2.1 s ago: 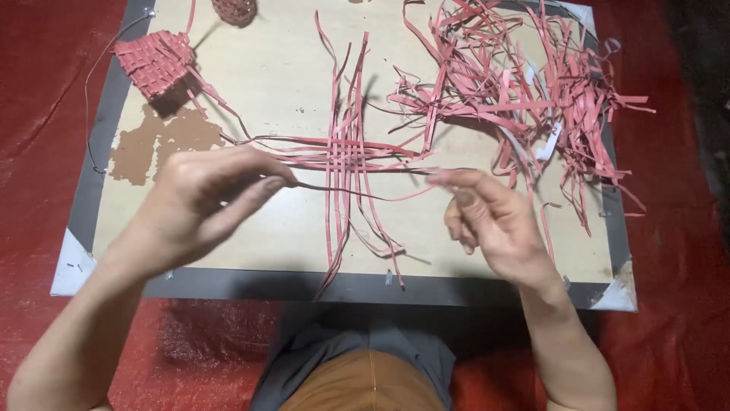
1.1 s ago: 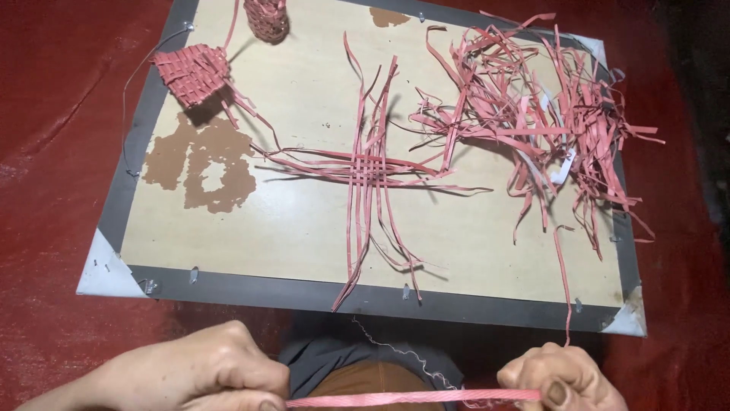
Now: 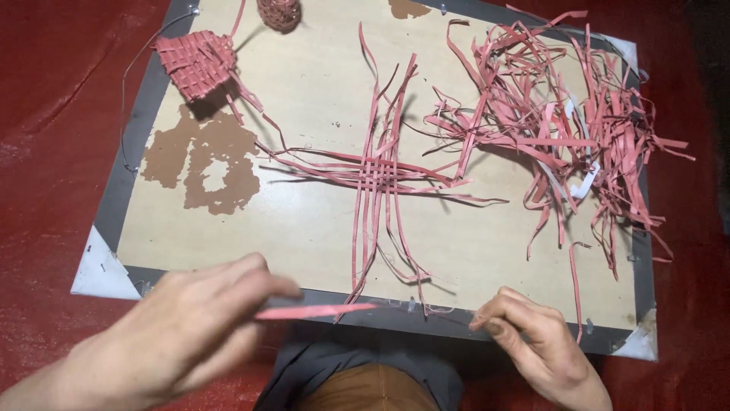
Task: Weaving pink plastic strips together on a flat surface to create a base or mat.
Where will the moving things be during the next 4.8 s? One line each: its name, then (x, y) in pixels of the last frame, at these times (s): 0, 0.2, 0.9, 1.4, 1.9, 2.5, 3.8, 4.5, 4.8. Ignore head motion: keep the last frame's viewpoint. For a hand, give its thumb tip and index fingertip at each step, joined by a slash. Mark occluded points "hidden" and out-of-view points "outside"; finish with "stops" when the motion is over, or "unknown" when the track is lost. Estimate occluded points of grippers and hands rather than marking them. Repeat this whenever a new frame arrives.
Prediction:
long pink plastic strip: (291, 313) (382, 362) (376, 345) (341, 283) (379, 340) (360, 248) (377, 167) (371, 159) (338, 191)
left hand: (259, 320)/(293, 294) (274, 366)/(249, 364) (373, 353)/(394, 302) (305, 284)/(295, 311) (335, 335)/(317, 354) (245, 243)/(244, 279) (379, 194)/(388, 155) (343, 166)/(352, 174) (307, 188)/(312, 201)
right hand: (490, 322)/(475, 331) (532, 371)/(542, 391) (416, 354)/(414, 357) (478, 286)/(476, 280) (430, 346)/(431, 359) (490, 262)/(475, 281) (458, 197)/(459, 203) (513, 245)/(501, 234) (448, 221)/(445, 207)

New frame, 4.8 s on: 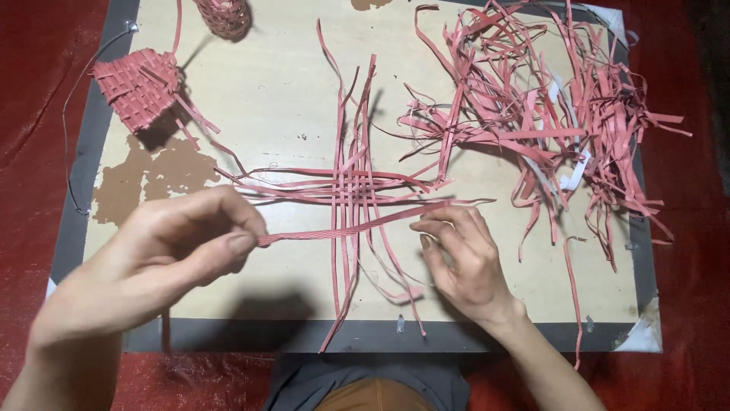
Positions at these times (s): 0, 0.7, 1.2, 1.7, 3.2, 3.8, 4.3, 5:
long pink plastic strip: (285, 236) (212, 257) (337, 289) (327, 223) (335, 100) (339, 107) (321, 103) (329, 116)
left hand: (247, 240)/(257, 252) (67, 240)/(72, 243) (274, 285)/(305, 281) (302, 219)/(324, 223) (339, 122)/(340, 115) (347, 126)/(345, 106) (321, 103)/(342, 110) (352, 134)/(348, 107)
right hand: (424, 241)/(420, 226) (512, 272)/(497, 268) (398, 279)/(392, 229) (324, 248)/(317, 186) (328, 251)/(323, 188) (329, 253)/(325, 195) (325, 251)/(320, 188) (327, 252)/(322, 189)

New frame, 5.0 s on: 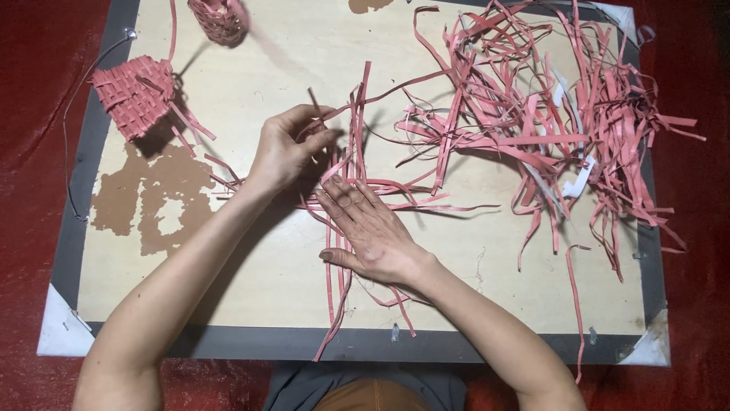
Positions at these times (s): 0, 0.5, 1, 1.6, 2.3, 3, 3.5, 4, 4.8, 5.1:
long pink plastic strip: (322, 120) (244, 74) (298, 95) (334, 99) (317, 117) (327, 140) (321, 170) (332, 147) (337, 144) (335, 173)
left hand: (345, 139)/(341, 110) (234, 77)/(243, 71) (295, 99)/(301, 107) (322, 104)/(330, 108) (312, 125)/(322, 128) (322, 143)/(330, 139) (321, 173)/(325, 177) (324, 142)/(330, 152) (337, 161)/(346, 144) (328, 187)/(345, 166)

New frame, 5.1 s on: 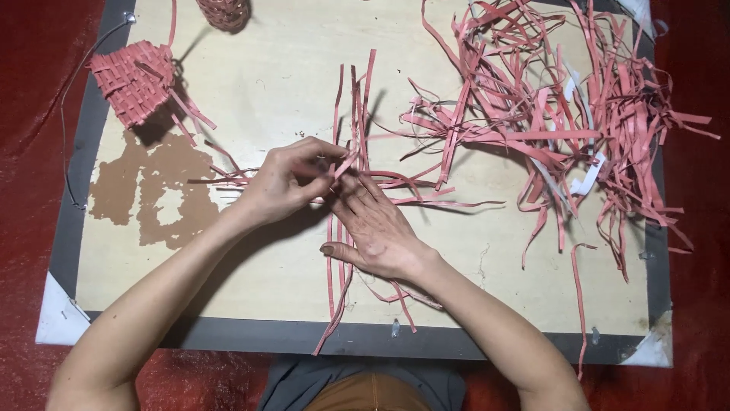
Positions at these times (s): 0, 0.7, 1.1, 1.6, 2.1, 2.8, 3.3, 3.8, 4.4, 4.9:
long pink plastic strip: (336, 166) (340, 151) (357, 142) (351, 143) (354, 154) (343, 145) (353, 146) (349, 146) (359, 146) (356, 156)
left hand: (328, 179)/(346, 158) (350, 169)/(348, 167) (346, 151)/(347, 144) (349, 142)/(356, 130) (340, 164)/(351, 147) (337, 137)/(351, 150) (355, 155)/(360, 171) (361, 157)/(357, 173) (357, 146)/(360, 144) (338, 158)/(344, 134)

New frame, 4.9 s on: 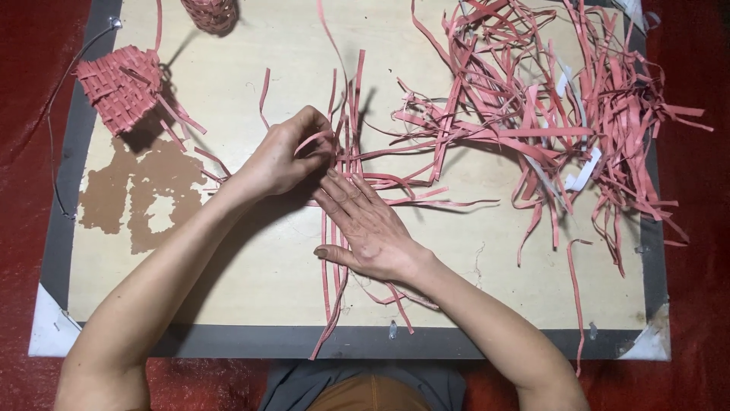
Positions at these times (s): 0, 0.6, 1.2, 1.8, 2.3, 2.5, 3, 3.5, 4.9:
long pink plastic strip: (348, 158) (350, 160) (367, 158) (367, 158) (367, 158) (367, 158) (367, 158) (357, 153) (346, 168)
left hand: (329, 160)/(335, 136) (314, 164)/(336, 123) (354, 190)/(361, 184) (353, 150)/(350, 124) (351, 148)/(368, 138) (347, 146)/(364, 132) (358, 142)/(369, 128) (320, 162)/(335, 138) (319, 178)/(341, 170)
right hand: (316, 256)/(313, 191) (315, 255)/(311, 191) (315, 257)/(310, 204) (314, 254)/(323, 206) (313, 254)/(320, 205) (314, 253)/(318, 201) (314, 254)/(317, 201) (315, 254)/(316, 195) (313, 255)/(313, 194)

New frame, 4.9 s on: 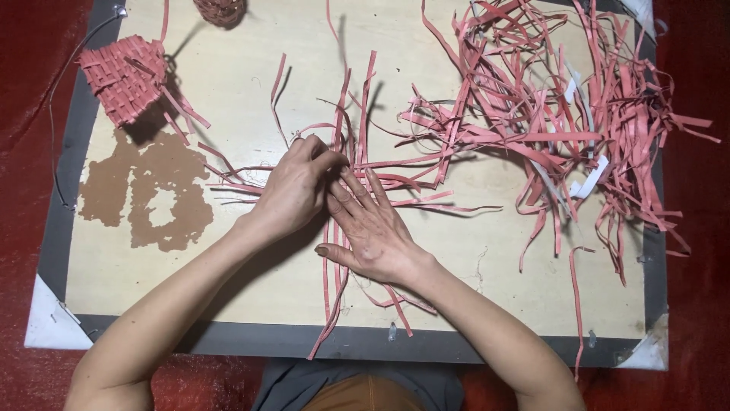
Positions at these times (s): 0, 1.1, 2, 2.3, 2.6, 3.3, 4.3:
left hand: (323, 176)/(345, 169) (298, 167)/(303, 153) (311, 167)/(325, 171) (308, 177)/(324, 167) (305, 191)/(323, 160) (313, 161)/(316, 160) (310, 183)/(323, 163)

